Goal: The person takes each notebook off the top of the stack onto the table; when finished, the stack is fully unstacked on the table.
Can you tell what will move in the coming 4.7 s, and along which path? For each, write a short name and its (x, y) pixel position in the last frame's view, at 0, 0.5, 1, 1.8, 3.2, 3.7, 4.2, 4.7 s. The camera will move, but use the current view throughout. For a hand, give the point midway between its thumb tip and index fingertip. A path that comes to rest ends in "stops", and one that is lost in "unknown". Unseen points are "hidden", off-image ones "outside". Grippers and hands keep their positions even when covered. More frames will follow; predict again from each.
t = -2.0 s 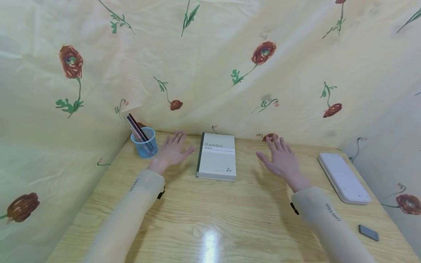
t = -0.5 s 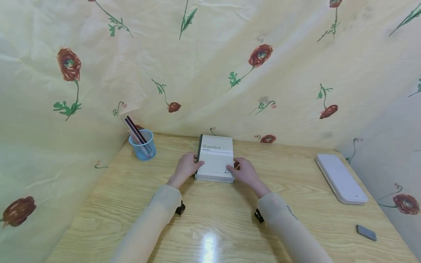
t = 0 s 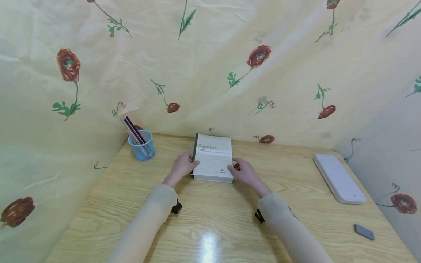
gray Gambit notebook: (213, 155) (198, 153) (184, 151) (176, 156) stops
left hand: (203, 160) (188, 157) (174, 156) (165, 160) (168, 166) (180, 157) (199, 158) (204, 162)

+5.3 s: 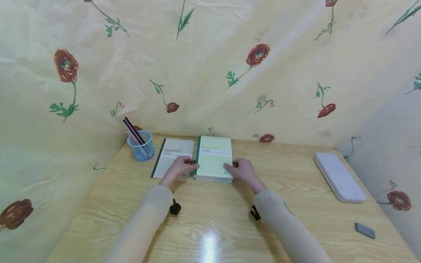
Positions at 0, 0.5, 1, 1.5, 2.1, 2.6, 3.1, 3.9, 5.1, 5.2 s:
green Gambit notebook: (214, 156) (216, 156) (224, 156) (240, 153) (254, 157) (252, 162) stops
right hand: (234, 167) (237, 168) (245, 163) (261, 161) (275, 165) (274, 170) (274, 173) (272, 168) (236, 165) (235, 166)

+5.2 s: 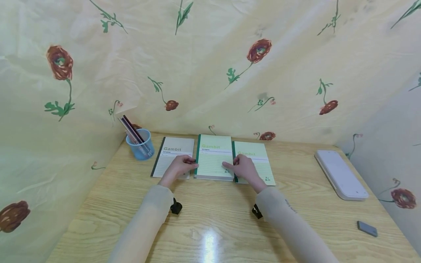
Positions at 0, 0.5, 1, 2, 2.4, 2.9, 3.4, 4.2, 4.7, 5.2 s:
green Gambit notebook: (214, 156) (215, 156) (221, 155) (255, 154) (274, 155) (288, 158) (294, 164) stops
right hand: (236, 165) (236, 168) (242, 166) (278, 162) (297, 163) (312, 168) (321, 172) (320, 176) (319, 171) (282, 158)

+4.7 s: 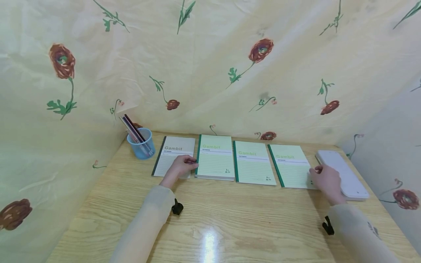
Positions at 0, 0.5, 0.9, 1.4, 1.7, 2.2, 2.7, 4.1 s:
green Gambit notebook: (215, 156) (215, 156) (215, 156) (215, 156) (215, 156) (216, 155) (221, 156) (273, 183)
right hand: (320, 171) (283, 158) (256, 155) (240, 160) (236, 163) (236, 166) (242, 165) (299, 187)

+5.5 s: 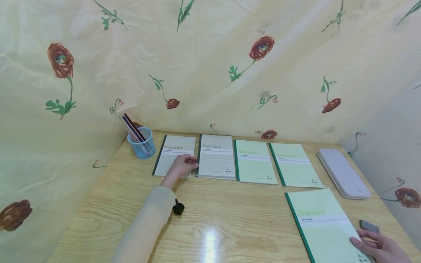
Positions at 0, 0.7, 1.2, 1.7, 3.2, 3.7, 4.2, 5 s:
gray Gambit notebook: (216, 155) (216, 155) (216, 155) (216, 155) (216, 155) (216, 155) (217, 156) (225, 157)

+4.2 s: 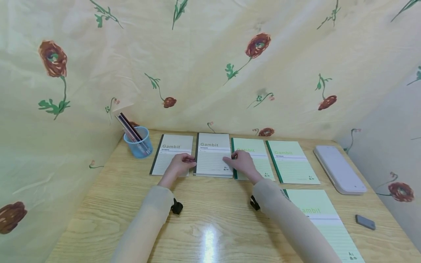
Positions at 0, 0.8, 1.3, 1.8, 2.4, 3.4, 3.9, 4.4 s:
gray Gambit notebook: (214, 153) (219, 154) (234, 155) (249, 168) (260, 193) (268, 218) (266, 219) (265, 221)
right hand: (235, 159) (241, 158) (255, 159) (270, 172) (283, 198) (291, 225) (292, 228) (292, 228)

